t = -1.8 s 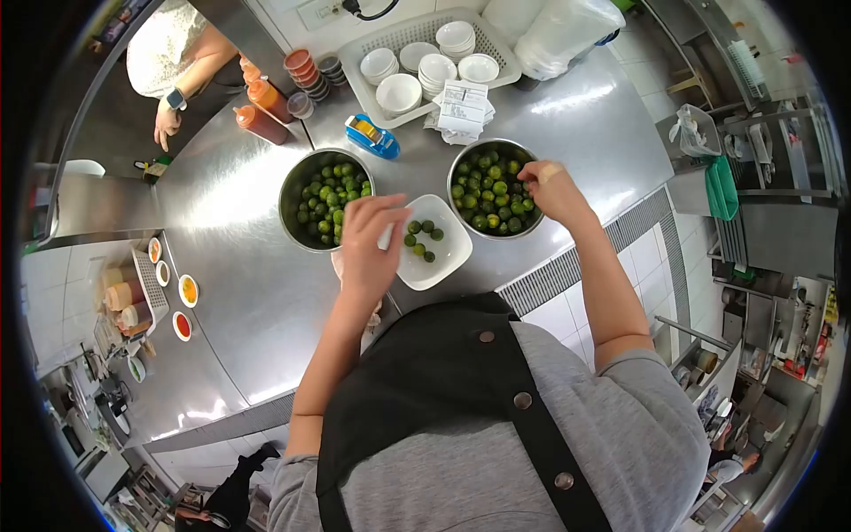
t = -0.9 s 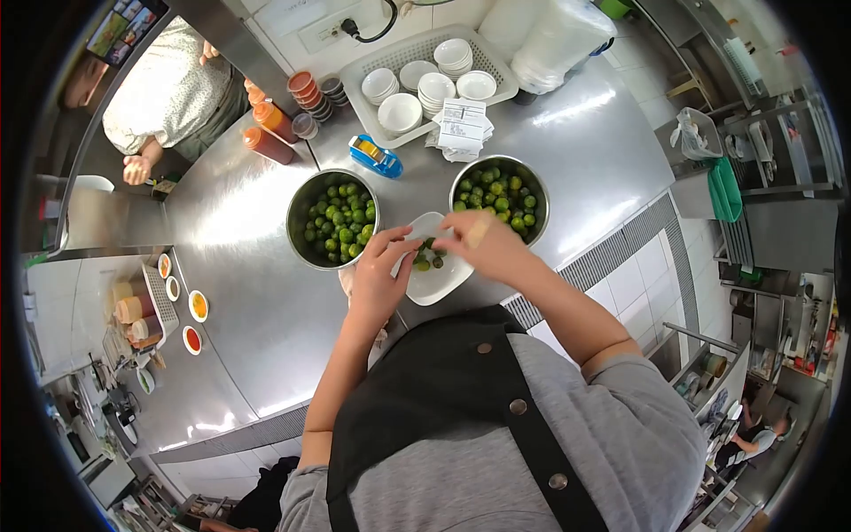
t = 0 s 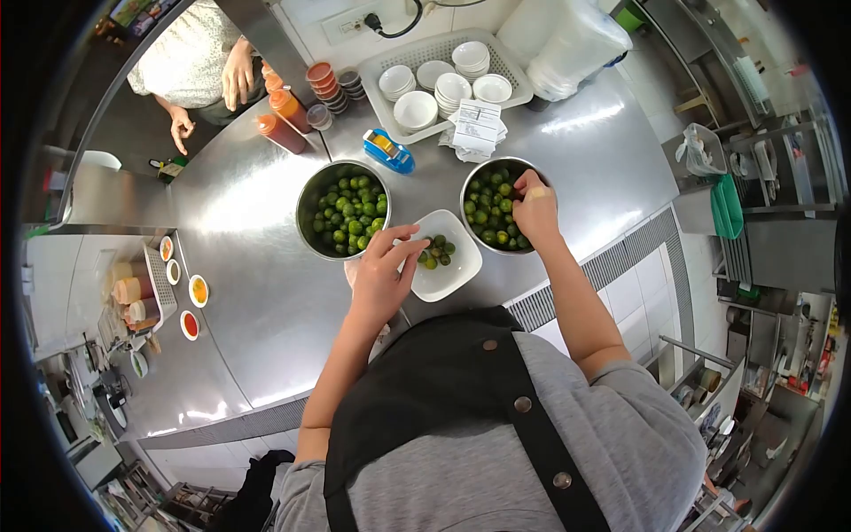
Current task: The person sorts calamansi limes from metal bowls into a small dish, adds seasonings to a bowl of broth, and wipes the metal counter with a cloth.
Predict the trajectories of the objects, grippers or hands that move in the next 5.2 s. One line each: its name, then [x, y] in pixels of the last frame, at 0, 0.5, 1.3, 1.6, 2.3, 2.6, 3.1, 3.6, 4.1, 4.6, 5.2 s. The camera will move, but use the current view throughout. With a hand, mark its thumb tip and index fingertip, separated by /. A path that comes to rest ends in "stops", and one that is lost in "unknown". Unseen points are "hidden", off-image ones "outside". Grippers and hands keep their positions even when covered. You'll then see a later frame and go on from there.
handful of green calamansi limes: hidden hidden hidden hidden [503, 185] [513, 192] [368, 198] [350, 204] [341, 201] [346, 204] [347, 209]
left hand: [416, 252]/[424, 243] [406, 259]/[414, 251] [455, 258]/[463, 243] [470, 251]/[478, 240] [457, 248]/[464, 240] [439, 217]/[442, 204] [324, 220]/[314, 195] [310, 211]/[323, 183] [332, 199]/[321, 182] [330, 200]/[350, 189] [352, 208]/[339, 205]
right hand: [517, 198]/[522, 186] [514, 200]/[523, 186] [489, 229]/[480, 182] [487, 224]/[483, 189] [493, 195]/[490, 191] [523, 167]/[496, 171] [386, 159]/[347, 160] [373, 162]/[346, 155] [372, 159]/[346, 151] [373, 147]/[345, 142] [355, 208]/[329, 187]

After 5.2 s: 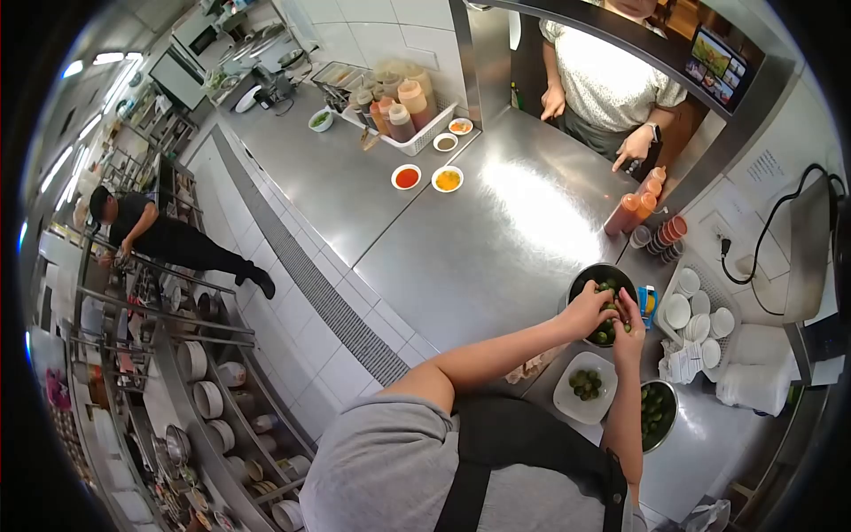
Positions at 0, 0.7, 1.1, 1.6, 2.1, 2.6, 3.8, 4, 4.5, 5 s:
left hand: [612, 314]/[608, 302] [602, 375]/[619, 368] [584, 392]/[601, 383] [579, 390]/[592, 385] [558, 353]/[566, 351] [622, 421]/[635, 419] [650, 393]/[661, 386] [645, 401]/[658, 398] [643, 396]/[654, 391] [622, 416]/[635, 413]
right hand: [616, 318]/[623, 291] [599, 406]/[606, 395] [583, 421]/[591, 411] [642, 417]/[646, 412] [662, 387]/[665, 378] [621, 438]/[646, 405] [660, 426]/[661, 414] [666, 429]/[669, 414] [651, 440]/[656, 430] [633, 440]/[642, 426]

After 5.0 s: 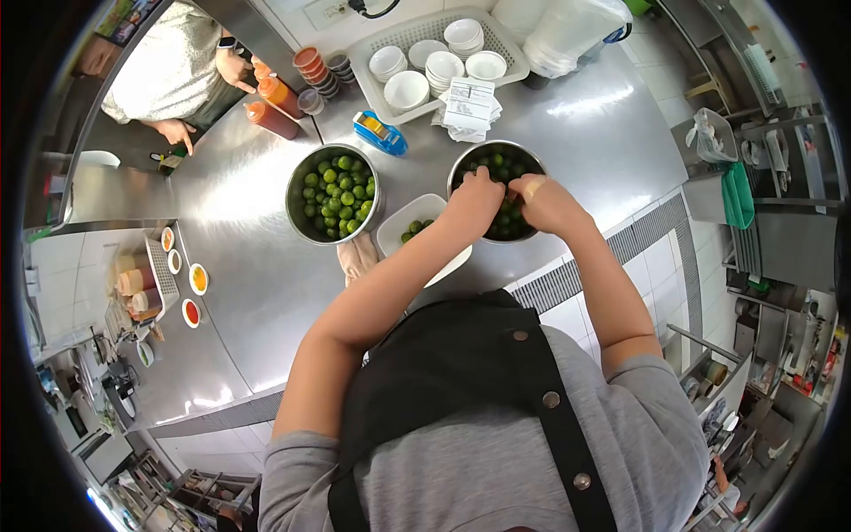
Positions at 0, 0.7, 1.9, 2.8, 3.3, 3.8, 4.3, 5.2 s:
handful of green calamansi limes: hidden hidden [322, 184] [298, 217] [296, 200] [296, 205] [295, 207] hidden
handful of green calamansi limes: hidden hidden [497, 182] [351, 178] [329, 183] [332, 180] [327, 184] hidden
left hand: [485, 213]/[491, 196] [477, 198]/[476, 190] [314, 187]/[327, 156] [296, 226]/[293, 192] [289, 210]/[286, 188] [287, 202]/[292, 186] [279, 203]/[291, 187] [313, 211]/[302, 186]
right hand: [524, 214]/[515, 193] [506, 235]/[493, 207] [496, 183]/[481, 169] [371, 140]/[333, 151] [343, 141]/[328, 167] [342, 143]/[320, 163] [328, 153]/[312, 163] [523, 193]/[508, 177]

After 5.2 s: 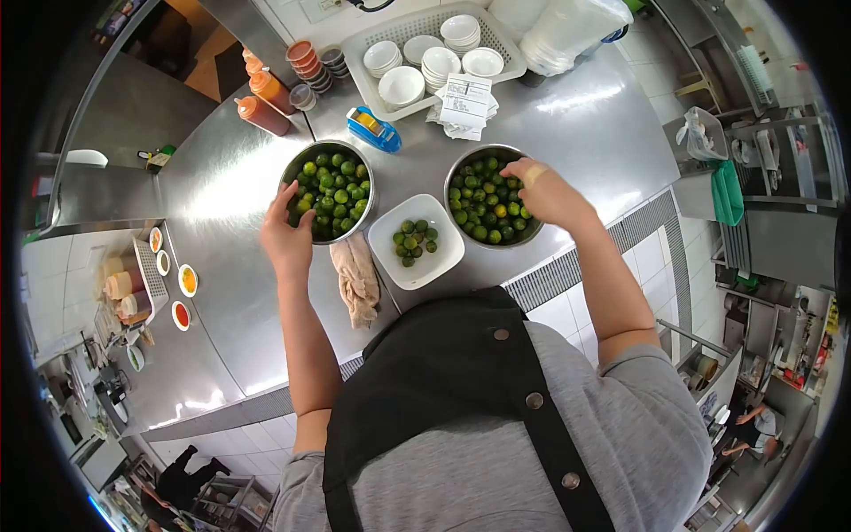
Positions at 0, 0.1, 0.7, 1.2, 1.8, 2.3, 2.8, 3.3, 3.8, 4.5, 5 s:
handful of green calamansi limes: hidden hidden hidden hidden [489, 207] [464, 205] [332, 223] hidden hidden hidden hidden
handful of green calamansi limes: hidden hidden hidden hidden [527, 201] [518, 200] [436, 175] hidden hidden hidden hidden
left hand: [306, 210]/[295, 184] [312, 204]/[304, 176] [482, 217]/[475, 177] [490, 204]/[470, 163] [490, 190]/[504, 181] [440, 173]/[475, 165] [301, 212]/[316, 183] [249, 202]/[274, 184] [482, 228]/[479, 195] [481, 223]/[478, 182] [504, 202]/[509, 190]
right hand: [520, 191]/[505, 175] [512, 188]/[496, 161] [482, 200]/[473, 168] [499, 203]/[484, 165] [546, 183]/[522, 169] [536, 178]/[511, 164] [454, 138]/[420, 143] [327, 168]/[306, 163] [530, 210]/[511, 186] [518, 224]/[499, 169] [531, 214]/[508, 180]

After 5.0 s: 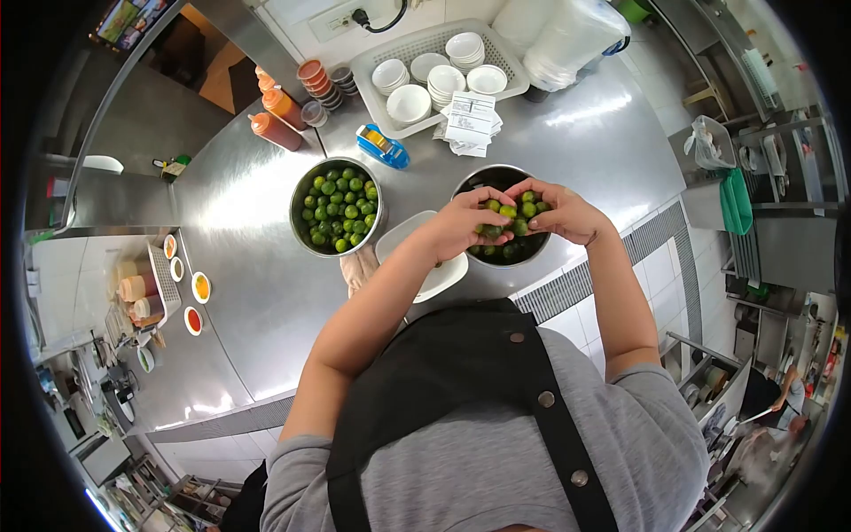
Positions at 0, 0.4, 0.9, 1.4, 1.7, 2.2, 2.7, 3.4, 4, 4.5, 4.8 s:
handful of green calamansi limes: [493, 217] [490, 216] [483, 215] [409, 261] [412, 247] [422, 224] [367, 233] [296, 234] hidden hidden hidden
handful of green and yellow calamansi limes: [529, 210] [527, 216] [537, 219] [538, 218] [533, 217] [522, 220] [467, 199] [333, 193] hidden hidden hidden
left hand: [506, 217]/[511, 206] [492, 186]/[517, 192] [491, 212]/[502, 185] [421, 270]/[426, 248] [431, 233]/[436, 237] [398, 193]/[435, 181] [341, 205]/[360, 197] [275, 221]/[292, 219] [290, 214]/[287, 194] [485, 240]/[485, 217] [485, 235]/[487, 203]
right hand: [532, 229]/[510, 196] [534, 202]/[515, 192] [546, 187]/[526, 199] [555, 188]/[516, 177] [555, 189]/[520, 168] [537, 194]/[504, 179] [482, 167]/[444, 159] [319, 185]/[312, 182] [350, 160]/[327, 176] [520, 243]/[501, 200] [497, 225]/[487, 192]

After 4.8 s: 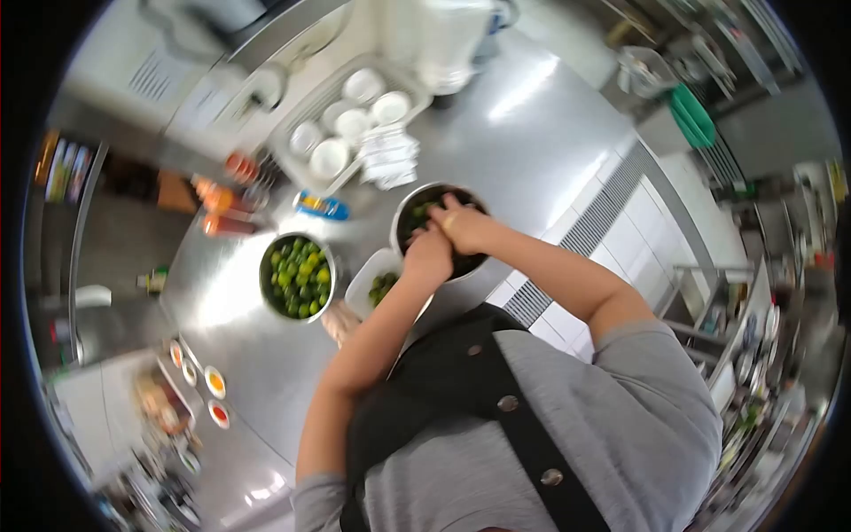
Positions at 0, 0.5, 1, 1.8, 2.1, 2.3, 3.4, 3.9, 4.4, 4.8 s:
handful of green calamansi limes: hidden hidden hidden [399, 249] [357, 285] [293, 314] [239, 314] [257, 314] [273, 333] [265, 334]
handful of green calamansi limes: hidden hidden hidden [458, 232] [414, 255] [332, 274] hidden hidden hidden hidden
left hand: [439, 254]/[430, 224] [441, 241]/[436, 210] [444, 241]/[426, 208] [378, 223]/[397, 237] [326, 272]/[349, 247] [265, 312]/[277, 274] [228, 319]/[224, 284] [237, 301]/[249, 283] [247, 306]/[278, 307] [233, 314]/[265, 300]
right hand: [449, 239]/[429, 213] [424, 226]/[423, 210] [427, 226]/[424, 217] [474, 206]/[445, 203] [424, 223]/[393, 220] [334, 244]/[308, 244] [279, 278]/[269, 264] [300, 277]/[293, 273] [271, 323]/[264, 311] [277, 293]/[269, 298]

